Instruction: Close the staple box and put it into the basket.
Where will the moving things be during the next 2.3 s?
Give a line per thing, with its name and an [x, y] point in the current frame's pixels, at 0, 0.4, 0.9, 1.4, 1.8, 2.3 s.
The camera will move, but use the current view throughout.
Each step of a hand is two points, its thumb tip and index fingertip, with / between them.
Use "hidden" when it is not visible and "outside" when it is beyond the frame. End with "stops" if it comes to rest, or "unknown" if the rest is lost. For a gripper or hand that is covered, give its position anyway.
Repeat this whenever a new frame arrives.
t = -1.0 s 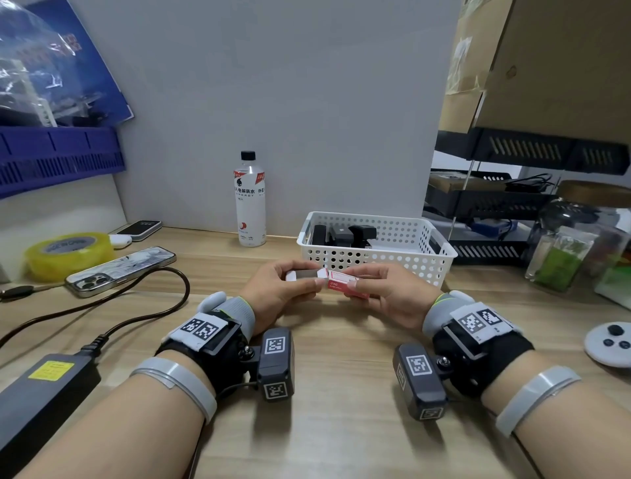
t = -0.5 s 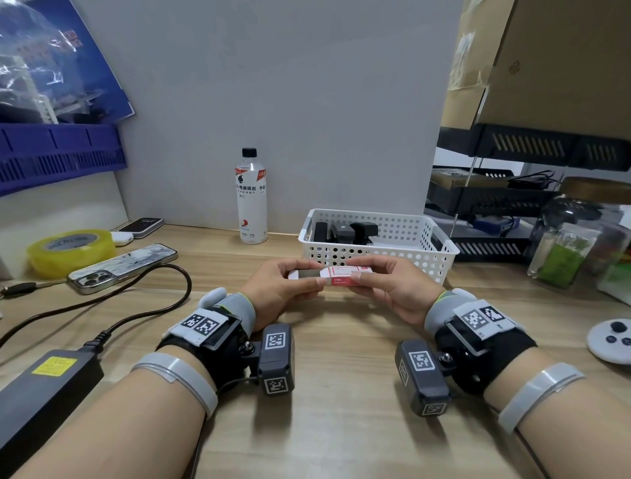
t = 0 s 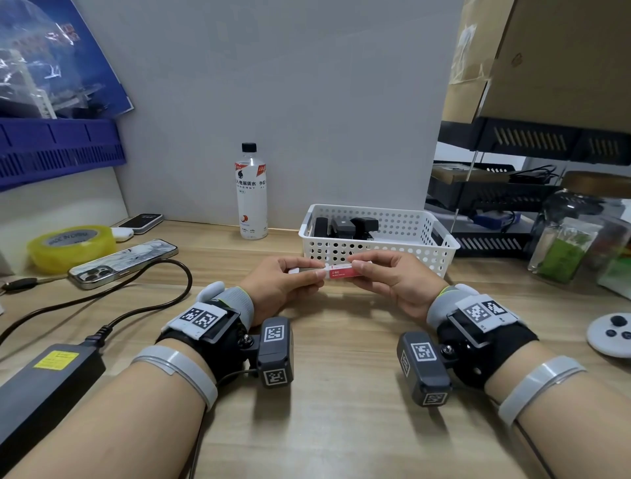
red and white staple box: [342, 271] [341, 270] [340, 268] [341, 267] [334, 266] [374, 192]
left hand: [322, 273]/[325, 265] [321, 271]/[327, 265] [316, 263]/[317, 252] [318, 266]/[323, 255] [322, 258]/[330, 249] [279, 204]/[281, 217]
right hand: [356, 266]/[348, 262] [356, 263]/[346, 261] [353, 266]/[348, 260] [355, 263]/[348, 258] [340, 265]/[335, 261] [378, 195]/[379, 198]

